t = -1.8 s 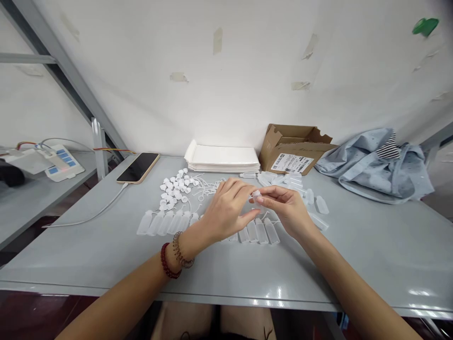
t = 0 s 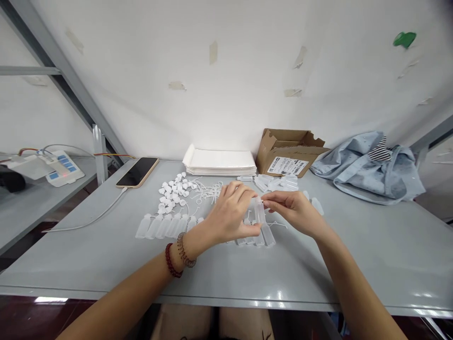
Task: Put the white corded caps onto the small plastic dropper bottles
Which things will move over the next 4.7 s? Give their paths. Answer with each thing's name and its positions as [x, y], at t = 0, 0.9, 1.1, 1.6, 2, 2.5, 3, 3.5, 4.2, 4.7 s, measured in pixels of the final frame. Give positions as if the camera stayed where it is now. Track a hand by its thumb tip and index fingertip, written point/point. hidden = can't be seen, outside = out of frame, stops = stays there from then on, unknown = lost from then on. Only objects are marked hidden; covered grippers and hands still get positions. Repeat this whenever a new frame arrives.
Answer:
small translucent dropper bottle: [259, 212] [279, 234] stops
small translucent dropper bottle: [313, 222] [313, 222] [313, 222] [313, 222] [313, 222] [306, 220] [268, 199] [264, 198] stops
white cap cord with ring: [263, 199] [283, 223] [283, 223] [291, 230] [291, 230] [291, 230] [291, 230] [291, 230] hidden hidden
left hand: [259, 222]/[258, 200] [283, 247]/[272, 227] [282, 245]/[270, 227] [284, 248]/[268, 229] [288, 243]/[267, 221] [211, 184]/[211, 188] unknown
right hand: [264, 202]/[257, 205] [288, 225]/[284, 232] [286, 226]/[283, 230] [290, 208]/[289, 208] [305, 208]/[308, 210] [307, 222]/[310, 222] [261, 198]/[264, 196] [261, 199]/[263, 198] [259, 201]/[261, 200] [257, 202]/[260, 200]

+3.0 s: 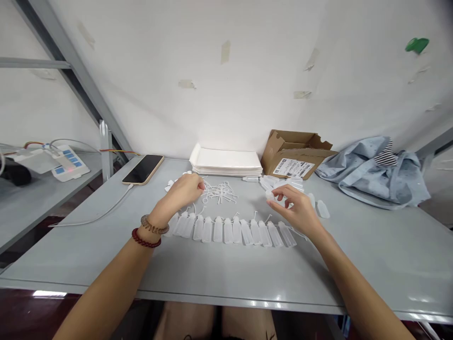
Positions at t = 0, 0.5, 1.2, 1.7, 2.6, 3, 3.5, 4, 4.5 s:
small translucent dropper bottle: [276, 200] [272, 199] [270, 200] [270, 202] [262, 201] [232, 197] [232, 200] [231, 197] [234, 200]
white cap cord with ring: hidden hidden hidden [221, 193] [221, 175] [224, 173] [228, 177] [224, 170] [227, 175]
right hand: [269, 199]/[271, 197] [268, 200]/[271, 199] [266, 202]/[268, 201] [265, 203]/[267, 201] [259, 203]/[261, 201] [232, 200]/[232, 198] [232, 205]/[231, 200] [234, 204]/[235, 204] [233, 206]/[234, 205]

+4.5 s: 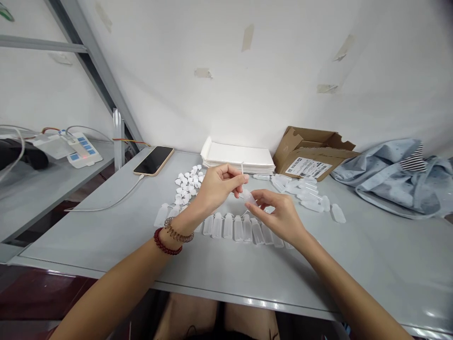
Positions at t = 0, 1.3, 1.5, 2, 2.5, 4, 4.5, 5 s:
small translucent dropper bottle: [250, 198] [259, 193] [258, 192] [265, 201] [282, 212] [305, 239] [305, 237] [305, 241]
white cap cord with ring: [243, 171] [263, 182] [270, 178] [265, 181] [283, 187] [310, 233] stops
left hand: [249, 176]/[243, 181] [263, 203]/[262, 183] [261, 202]/[260, 181] [269, 212]/[270, 189] [287, 224]/[287, 199] [315, 255]/[297, 232] [318, 250]/[294, 223] [223, 179]/[226, 183]
right hand: [248, 203]/[248, 203] [264, 189]/[255, 185] [277, 181]/[272, 181] [271, 190]/[271, 181] [286, 198]/[281, 186] [309, 209]/[302, 202] [311, 184]/[307, 182] [272, 179]/[262, 175]

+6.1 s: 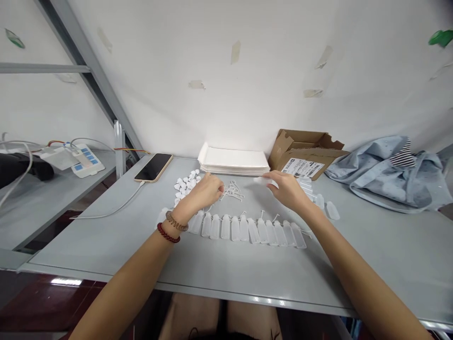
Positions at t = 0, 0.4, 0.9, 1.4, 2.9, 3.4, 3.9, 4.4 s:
small translucent dropper bottle: [264, 181] [259, 185] [253, 188] [249, 190] [250, 193] [257, 188] [252, 194] [267, 195]
white cap cord with ring: [224, 190] [227, 174] [232, 177] [242, 182] [247, 187] [256, 178] [256, 185] [272, 180]
left hand: [219, 190]/[222, 197] [230, 170]/[229, 172] [234, 172]/[235, 173] [244, 184]/[242, 180] [252, 189]/[253, 196] [251, 188]/[252, 170] [251, 201]/[253, 188] [272, 203]/[268, 187]
right hand: [269, 184]/[260, 178] [258, 189]/[254, 182] [253, 193]/[249, 185] [251, 196]/[246, 188] [248, 201]/[243, 183] [259, 188]/[249, 181] [254, 187]/[246, 186] [269, 183]/[263, 190]

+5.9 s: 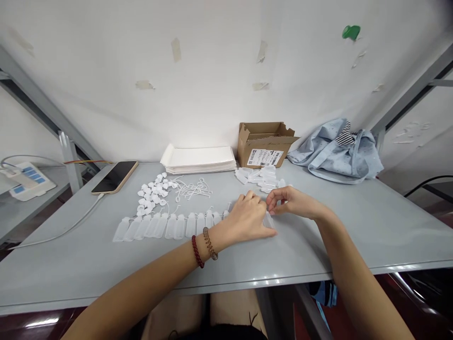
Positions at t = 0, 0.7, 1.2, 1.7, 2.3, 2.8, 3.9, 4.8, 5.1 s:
small translucent dropper bottle: hidden hidden [293, 193] [275, 174] [223, 179] [220, 183] [216, 188] [207, 188] [209, 188]
white cap cord with ring: hidden hidden hidden hidden hidden [174, 190] [177, 170] [191, 184] [190, 190]
left hand: [277, 233]/[264, 218] [276, 233]/[261, 220] [229, 184]/[229, 182] [180, 187]/[187, 191] [178, 203]/[165, 203] [169, 194]/[167, 200] [175, 163]/[178, 168] [188, 177]/[185, 185] [187, 187]/[182, 192]
right hand: [271, 213]/[267, 208] [272, 197]/[272, 194] [288, 186]/[296, 185] [271, 173]/[275, 176] [223, 183]/[224, 183] [221, 185]/[222, 185] [219, 190]/[218, 188] [213, 194]/[211, 187] [213, 193]/[211, 185]

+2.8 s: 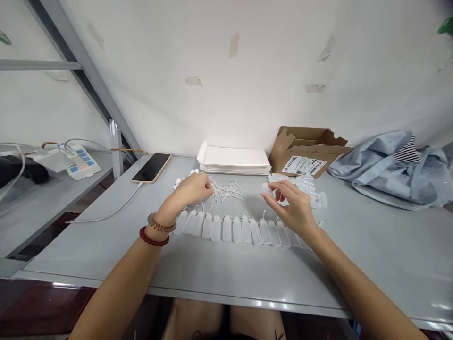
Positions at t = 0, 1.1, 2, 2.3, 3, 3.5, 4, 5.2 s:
small translucent dropper bottle: [270, 191] [264, 196] [260, 195] [262, 196] [266, 201] [266, 201] [299, 205] [323, 241]
white cap cord with ring: [212, 189] [220, 170] [242, 188] [241, 195] [264, 188] [282, 186] [306, 184] [326, 226]
left hand: [207, 193]/[206, 199] [220, 162]/[221, 167] [238, 181]/[236, 188] [237, 190]/[233, 196] [270, 216]/[268, 187] [264, 207]/[272, 190] [302, 214]/[300, 193] [333, 253]/[313, 236]
right hand: [266, 193]/[267, 192] [263, 197]/[262, 195] [261, 201]/[258, 194] [261, 200]/[258, 192] [268, 192]/[260, 194] [273, 192]/[268, 182] [301, 191]/[301, 170] [333, 228]/[329, 229]

